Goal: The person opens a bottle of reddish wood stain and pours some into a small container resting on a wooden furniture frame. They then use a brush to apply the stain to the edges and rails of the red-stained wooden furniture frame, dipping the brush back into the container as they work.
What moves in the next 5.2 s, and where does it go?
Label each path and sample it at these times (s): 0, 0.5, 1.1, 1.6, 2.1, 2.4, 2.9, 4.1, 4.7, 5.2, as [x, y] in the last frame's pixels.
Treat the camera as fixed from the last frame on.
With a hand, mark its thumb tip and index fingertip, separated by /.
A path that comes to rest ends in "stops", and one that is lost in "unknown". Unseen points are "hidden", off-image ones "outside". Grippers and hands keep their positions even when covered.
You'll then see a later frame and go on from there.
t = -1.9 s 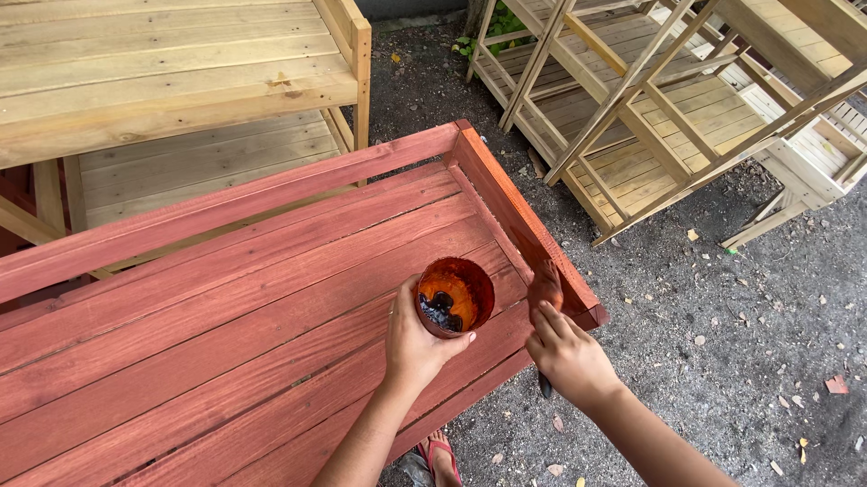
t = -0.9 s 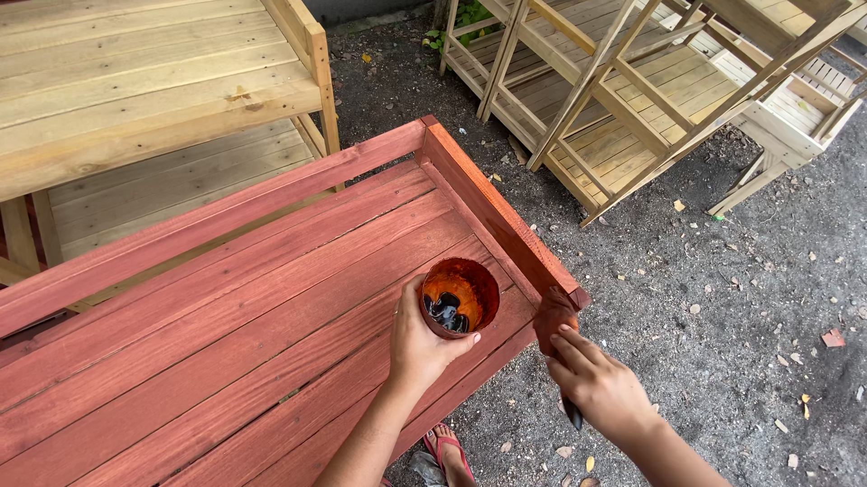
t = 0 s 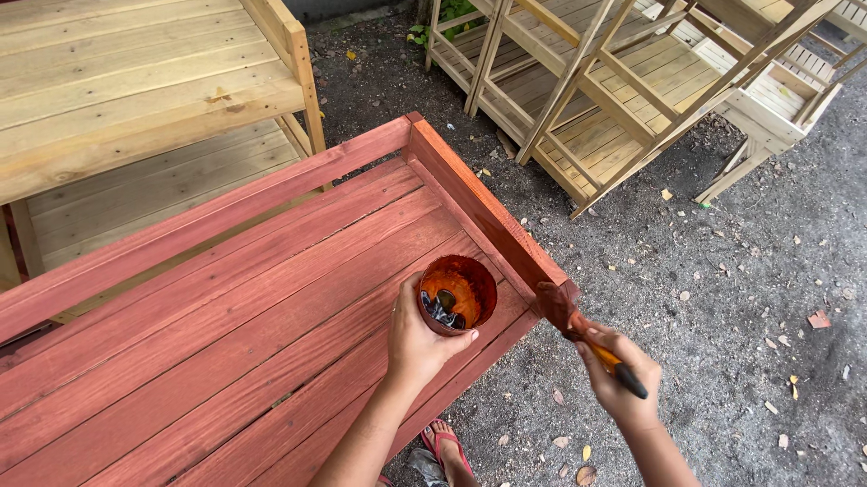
small round cup of stain: [455, 295] [453, 295] [467, 302] [453, 294] [424, 288] [396, 271] [363, 256] [437, 269] [444, 222] [387, 249]
paintbrush with orange and black handle: [588, 338] [552, 348] [563, 351] [588, 335] [547, 290] [487, 243] [420, 173] [458, 284] [525, 223] [463, 221]
left hand: [477, 331]/[429, 277] [474, 331]/[424, 277] [487, 338]/[440, 283] [474, 329]/[424, 276] [446, 319]/[392, 270] [422, 299]/[362, 258] [392, 282]/[323, 249] [443, 291]/[410, 236] [453, 257]/[407, 204] [412, 279]/[345, 241]
right hand: [572, 343]/[580, 338] [552, 356]/[552, 347] [558, 361]/[562, 352] [582, 339]/[587, 329] [537, 298]/[541, 283] [498, 263]/[482, 245] [428, 189]/[417, 171] [449, 298]/[438, 276] [517, 237]/[516, 220] [477, 233]/[457, 223]

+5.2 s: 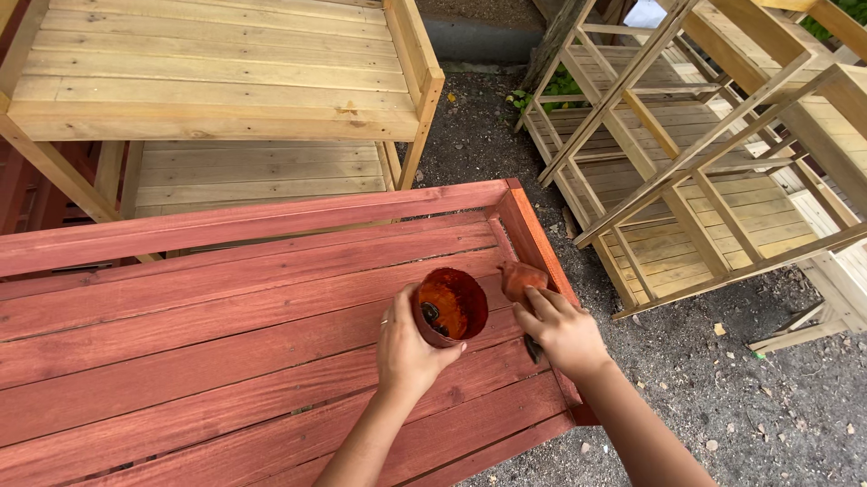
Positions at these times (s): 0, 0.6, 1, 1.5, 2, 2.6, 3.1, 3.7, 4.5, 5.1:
small round cup of stain: [450, 308] [441, 318] [444, 321] [433, 314] [430, 297] [417, 296] [409, 298] [422, 287] [429, 281] [402, 302]
paintbrush with orange and black handle: [528, 306] [527, 314] [570, 389] [513, 280] [497, 240] [489, 241] [494, 251] [499, 242] [563, 219] [499, 238]
left hand: [462, 346]/[414, 287] [457, 354]/[408, 294] [463, 357]/[413, 298] [452, 352]/[399, 293] [450, 331]/[397, 276] [439, 328]/[384, 277] [433, 329]/[376, 280] [444, 319]/[391, 268] [453, 313]/[399, 262] [431, 333]/[374, 286]
right hand: [538, 323]/[522, 306] [531, 345]/[520, 323] [567, 422]/[559, 400] [508, 305]/[507, 294] [491, 261]/[493, 257] [482, 265]/[483, 263] [486, 271]/[485, 267] [505, 256]/[494, 249] [557, 240]/[546, 226] [500, 268]/[496, 261]

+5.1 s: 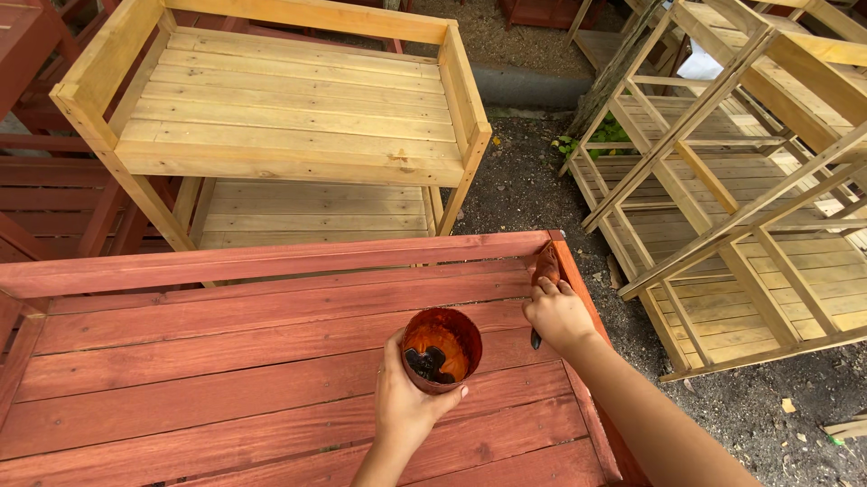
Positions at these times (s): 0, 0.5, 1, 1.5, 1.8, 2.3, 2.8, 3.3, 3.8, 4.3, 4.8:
small round cup of stain: [440, 350] [478, 383] [509, 429] [515, 423] [504, 398] [492, 356] [496, 352] [509, 405] [544, 480] outside outside
paintbrush with orange and black handle: [542, 289] [593, 424] outside outside [654, 433] [573, 270] [572, 263] [670, 455] outside outside outside
left hand: [467, 386]/[414, 331] [496, 428]/[452, 354] [522, 482]/[488, 396] [527, 475]/[496, 392] [519, 445]/[483, 368] [511, 394]/[467, 330] [520, 391]/[474, 323] [522, 453]/[488, 377] outside/[526, 442] outside/[529, 456] outside/[534, 454]
right hand: [541, 320]/[538, 312] [584, 450]/[582, 446] outside outside [652, 453]/[642, 432] [571, 278]/[567, 268] [568, 272]/[564, 261] [665, 476]/[661, 457] outside outside outside

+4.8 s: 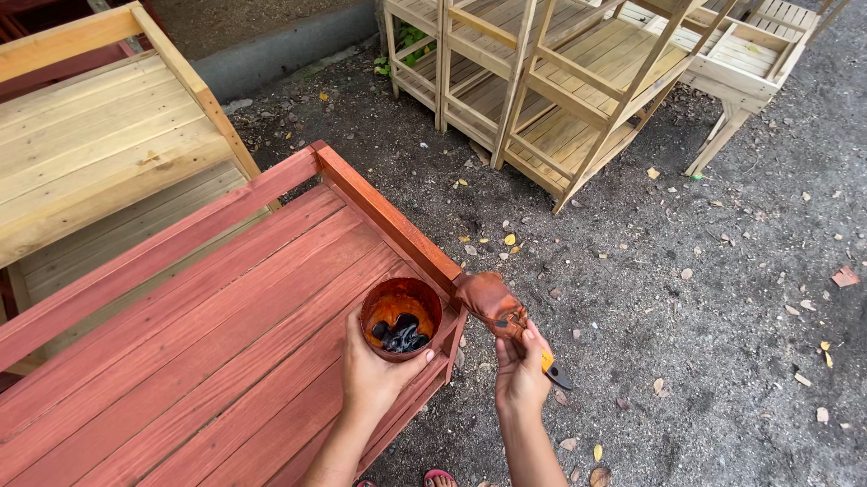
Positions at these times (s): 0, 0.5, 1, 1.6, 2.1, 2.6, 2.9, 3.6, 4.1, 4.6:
small round cup of stain: [400, 318] [396, 326] [413, 330] [413, 326] [404, 327] [407, 322] [391, 324] [278, 337] [224, 355] [183, 319]
paintbrush with orange and black handle: [515, 329] [510, 329] [506, 326] [503, 328] [514, 314] [508, 343] [516, 309] [324, 342] [200, 376] [274, 295]
left hand: [430, 350]/[371, 308] [429, 353]/[369, 314] [445, 359]/[386, 320] [445, 356]/[387, 316] [436, 356]/[378, 319] [438, 351]/[381, 312] [425, 350]/[361, 314] [310, 356]/[232, 319] [240, 371]/[160, 338] [226, 341]/[145, 312]
right hand: [533, 328]/[531, 315] [527, 327]/[522, 314] [521, 323]/[518, 312] [515, 325]/[513, 313] [526, 313]/[524, 305] [516, 331]/[516, 323] [528, 306]/[527, 297] [320, 353]/[312, 329] [184, 393]/[167, 370] [273, 288]/[274, 277]

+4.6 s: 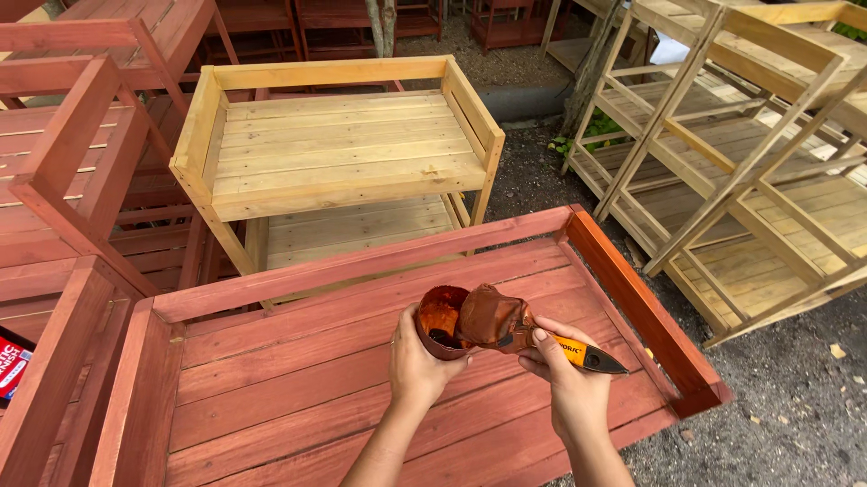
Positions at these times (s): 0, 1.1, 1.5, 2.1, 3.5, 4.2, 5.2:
small round cup of stain: [444, 322] [442, 299] [405, 308] [412, 310] [486, 282] [472, 273] [468, 269]
paintbrush with orange and black handle: [536, 337] [554, 228] [464, 246] [478, 260] [579, 203] [548, 239] [544, 239]
left hand: [469, 356]/[420, 304] [467, 321]/[416, 291] [438, 325]/[379, 302] [443, 327]/[387, 305] [506, 310]/[455, 266] [485, 301]/[446, 254] [492, 296]/[444, 262]
right hand: [542, 332]/[538, 321] [552, 227]/[554, 222] [463, 248]/[462, 242] [490, 275]/[475, 261] [573, 205]/[573, 198] [551, 241]/[549, 226] [551, 235]/[546, 229]

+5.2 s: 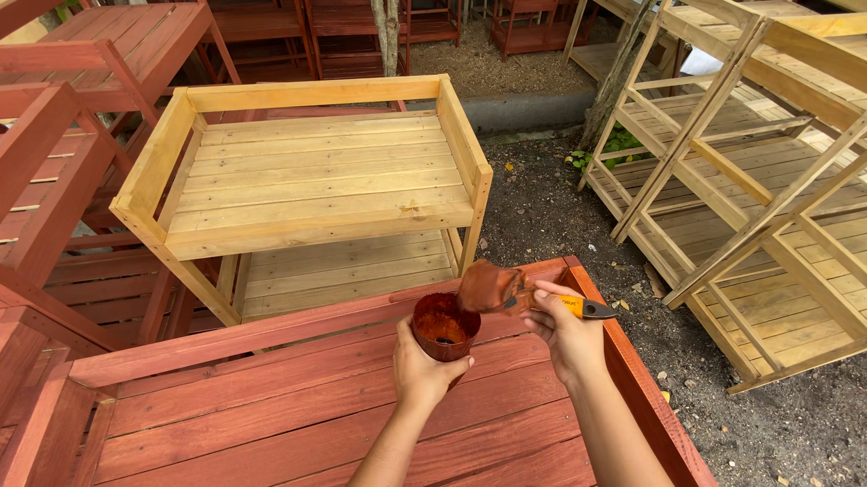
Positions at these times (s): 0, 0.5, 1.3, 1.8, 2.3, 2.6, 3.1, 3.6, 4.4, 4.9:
small round cup of stain: [444, 326] [456, 337] [384, 358] [257, 413] [237, 421] [295, 392] [311, 385] [225, 429] [159, 448] [160, 441]
paintbrush with orange and black handle: [534, 296] [548, 276] [521, 284] [358, 305] [294, 308] [425, 285] [477, 278] [341, 311] [131, 319] [307, 283]
left hand: [470, 360]/[419, 316] [480, 371]/[429, 324] [413, 386]/[355, 349] [293, 436]/[222, 416] [279, 440]/[204, 421] [329, 419]/[264, 390] [345, 412]/[280, 378] [265, 446]/[191, 433] [206, 456]/[119, 450] [203, 452]/[133, 450]
right hand: [541, 294]/[537, 284] [547, 274]/[549, 269] [525, 281]/[526, 276] [357, 302]/[358, 294] [293, 308]/[292, 299] [426, 282]/[426, 275] [476, 285]/[472, 276] [336, 341]/[326, 326] [125, 332]/[123, 325] [305, 279]/[306, 272]

